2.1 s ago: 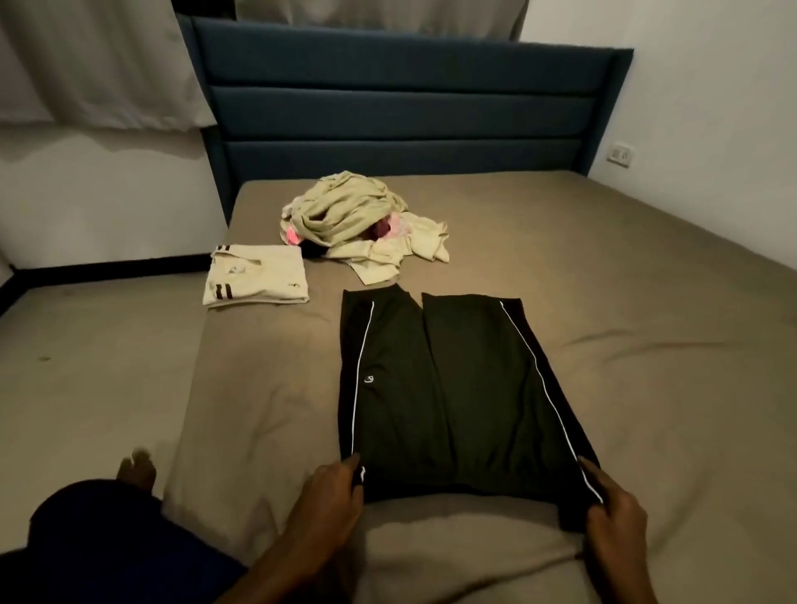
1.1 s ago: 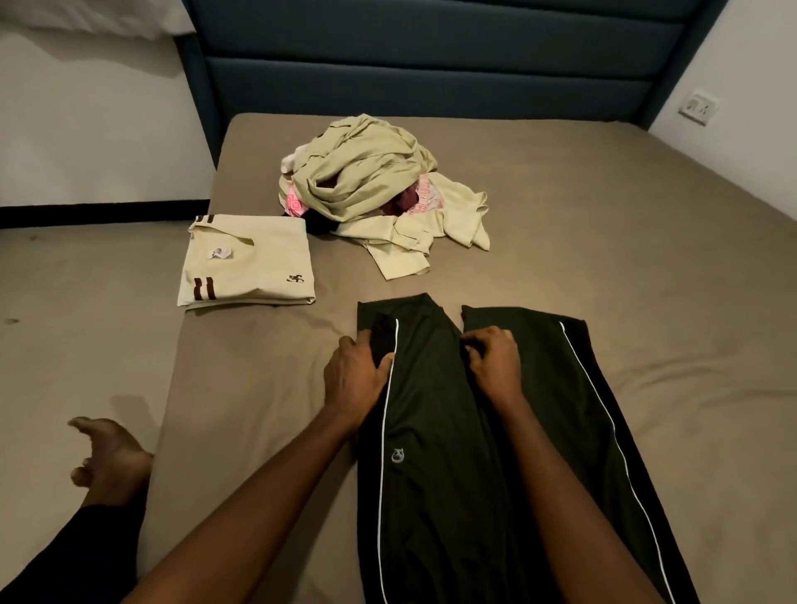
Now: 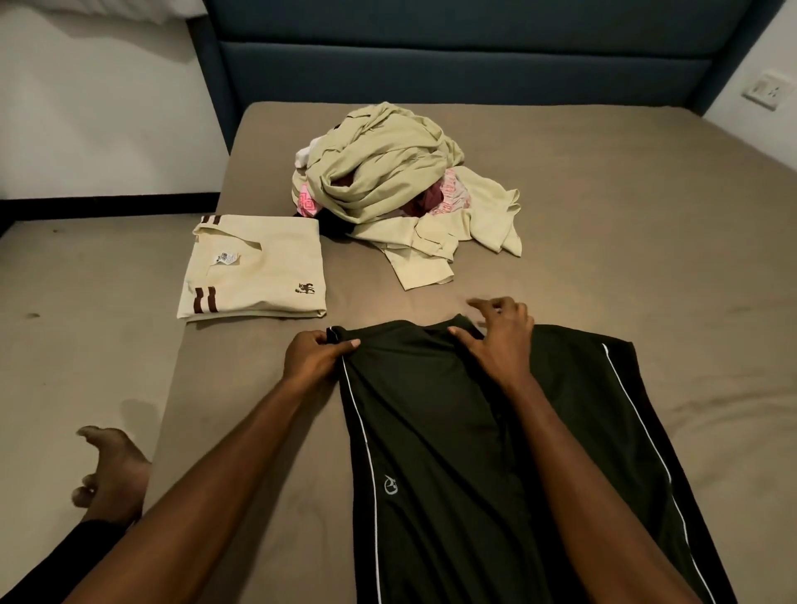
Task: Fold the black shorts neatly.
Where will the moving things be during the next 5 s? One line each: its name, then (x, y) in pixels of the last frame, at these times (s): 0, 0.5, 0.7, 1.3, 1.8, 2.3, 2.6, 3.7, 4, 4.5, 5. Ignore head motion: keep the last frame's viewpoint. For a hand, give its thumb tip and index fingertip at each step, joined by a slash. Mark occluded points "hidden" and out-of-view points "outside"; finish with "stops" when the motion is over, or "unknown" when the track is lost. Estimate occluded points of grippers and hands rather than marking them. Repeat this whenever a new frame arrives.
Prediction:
black shorts with white piping: (504, 473) (508, 456) (509, 451) (506, 450) (516, 504) (531, 545) (526, 550) (497, 470) (502, 469) (502, 456) (500, 454)
left hand: (365, 343)/(349, 347) (376, 329)/(359, 329) (370, 317)/(348, 343) (354, 326)/(347, 322) (360, 426)/(332, 412) (366, 529)/(349, 500) (343, 537)/(329, 515) (492, 378)/(495, 366) (537, 329)/(525, 306) (504, 313)/(507, 314) (502, 314)/(505, 308)
right hand: (453, 325)/(468, 305) (500, 305)/(495, 309) (492, 299)/(490, 318) (478, 312)/(475, 308) (498, 354)/(508, 336) outside outside (644, 350)/(643, 347) (638, 352)/(640, 349) (634, 350)/(635, 343) (639, 342)/(638, 338)

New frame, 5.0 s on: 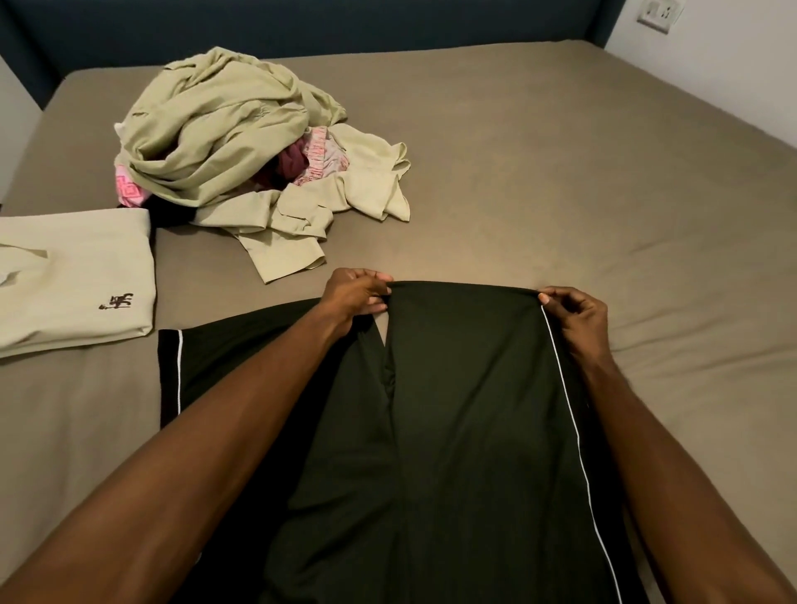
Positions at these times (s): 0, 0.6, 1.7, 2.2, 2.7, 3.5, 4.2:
black shorts with white piping: (396, 461) (405, 550) outside outside outside outside outside
left hand: (384, 293)/(388, 286) (357, 518)/(347, 437) outside outside outside outside (180, 452)/(180, 450)
right hand: (540, 300)/(540, 296) (576, 365)/(577, 346) outside outside outside outside outside

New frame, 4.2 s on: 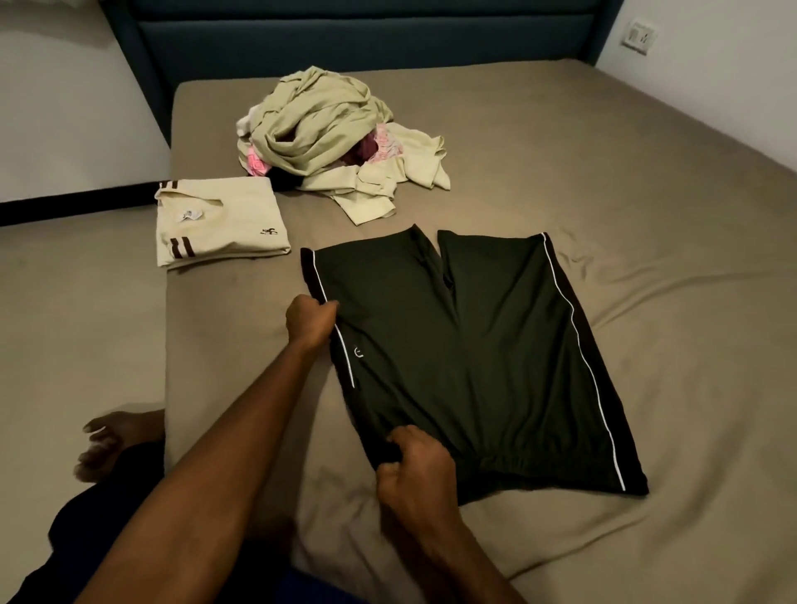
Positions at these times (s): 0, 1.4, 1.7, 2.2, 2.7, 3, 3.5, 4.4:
black shorts with white piping: (467, 361) (550, 357) (548, 362) (527, 417) (510, 372) (510, 373) (517, 374) (500, 435)
left hand: (333, 306)/(327, 311) (507, 438)/(525, 388) (502, 447)/(549, 415) (500, 434)/(468, 458) (466, 366)/(443, 354) (461, 426)/(435, 379) (441, 418)/(438, 373) (454, 408)/(432, 390)
right hand: (393, 475)/(389, 454) (662, 457)/(646, 420) (629, 454)/(612, 413) (591, 446)/(578, 445) (557, 379)/(549, 378) (570, 420)/(559, 393) (590, 433)/(578, 398) (563, 406)/(553, 422)

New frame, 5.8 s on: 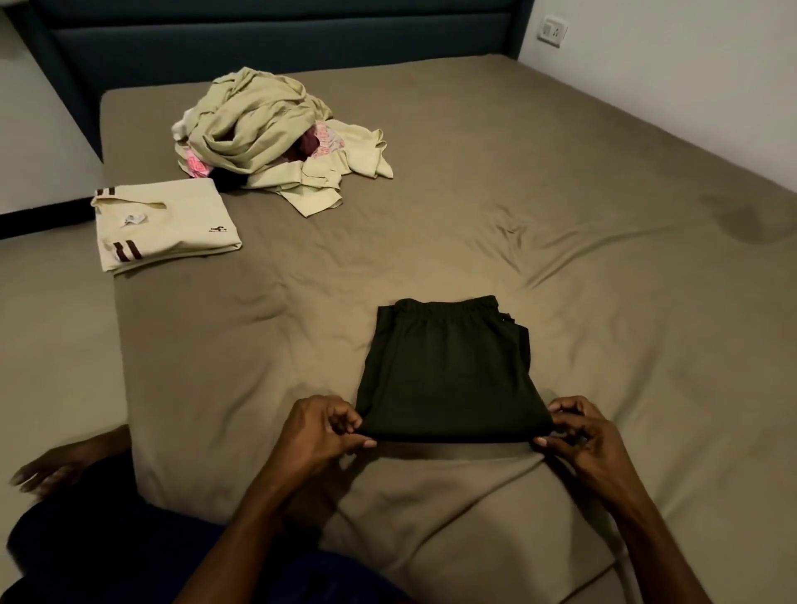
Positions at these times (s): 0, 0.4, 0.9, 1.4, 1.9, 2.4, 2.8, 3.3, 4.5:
black shorts with white piping: (451, 374) (447, 381) (450, 383) (468, 339) (423, 374) stops
left hand: (372, 448)/(358, 434) (378, 461)/(364, 438) (369, 451)/(366, 413) (366, 338)/(371, 323) (341, 293)/(332, 300) (434, 381)/(410, 340) (430, 348)/(407, 318) (403, 330)/(389, 299) (364, 338)/(350, 349)
right hand: (537, 444)/(536, 429) (510, 451)/(515, 420) (516, 454)/(540, 404) (533, 336)/(542, 318) (473, 299)/(484, 321) (458, 355)/(475, 322) (492, 358)/(495, 357) (500, 368)/(507, 365) (485, 333)/(478, 338)

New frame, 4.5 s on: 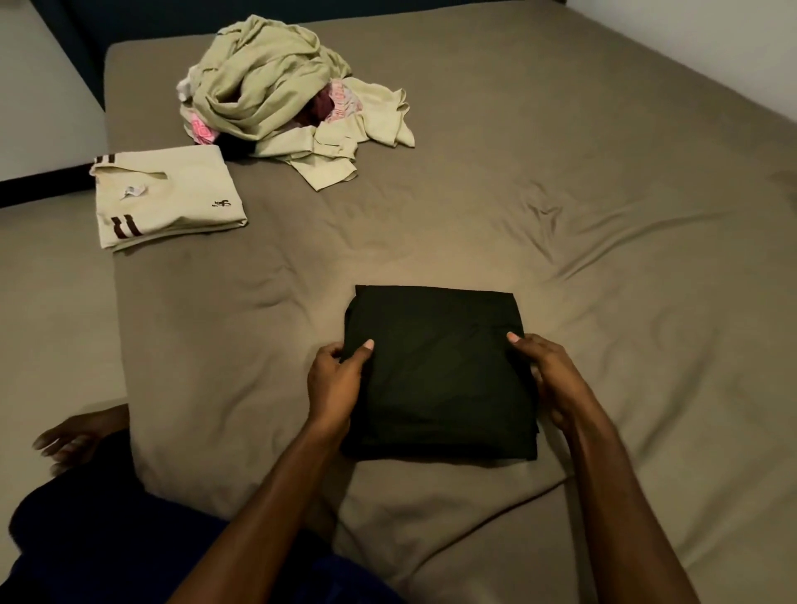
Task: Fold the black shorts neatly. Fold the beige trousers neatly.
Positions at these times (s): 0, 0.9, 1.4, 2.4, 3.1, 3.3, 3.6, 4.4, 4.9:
black shorts with white piping: (440, 374) (376, 351) (206, 289) stops
beige cargo trousers: (264, 77) (264, 77) (264, 77) (264, 77) (264, 77) (264, 77) (257, 70) (356, 153) (364, 186)
left hand: (372, 336)/(357, 343) (318, 334)/(318, 316) (134, 270)/(140, 271) (179, 275)/(137, 254) (232, 222)/(217, 210) (221, 192)/(213, 182) (222, 179)/(212, 174) (332, 230)/(349, 217) (351, 290)/(349, 280)
right hand: (509, 336)/(500, 339) (423, 319)/(416, 302) (250, 257)/(249, 258) (211, 270)/(229, 235) (249, 182)/(258, 156) (240, 122)/(236, 72) (255, 115)/(264, 114) (428, 207)/(438, 204) (389, 196)/(381, 190)

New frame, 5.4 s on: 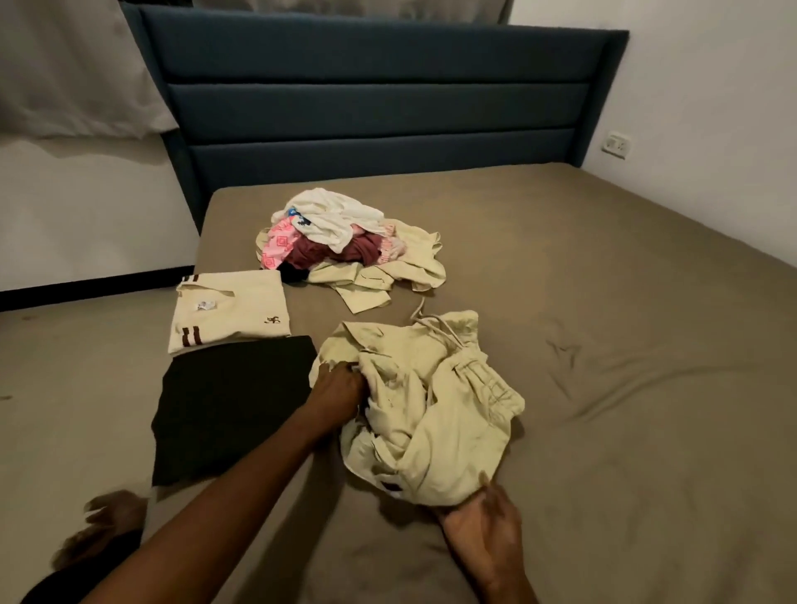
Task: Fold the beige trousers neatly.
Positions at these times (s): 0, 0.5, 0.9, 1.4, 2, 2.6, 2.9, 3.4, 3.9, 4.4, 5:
beige cargo trousers: (421, 405) (429, 424) (417, 442) (386, 440) (358, 446) (374, 293) (407, 274) (448, 406) (424, 368) outside (507, 411)
left hand: (360, 401)/(362, 384) (403, 388)/(383, 387) (443, 494)/(467, 462) (297, 487)/(331, 483) (355, 514)/(294, 407) (254, 222)/(267, 230) (328, 153)/(320, 120) (337, 341)/(322, 337) (355, 238)/(355, 237) outside (408, 384)/(389, 384)
right hand: (473, 465)/(454, 447) (455, 485)/(448, 429) unknown

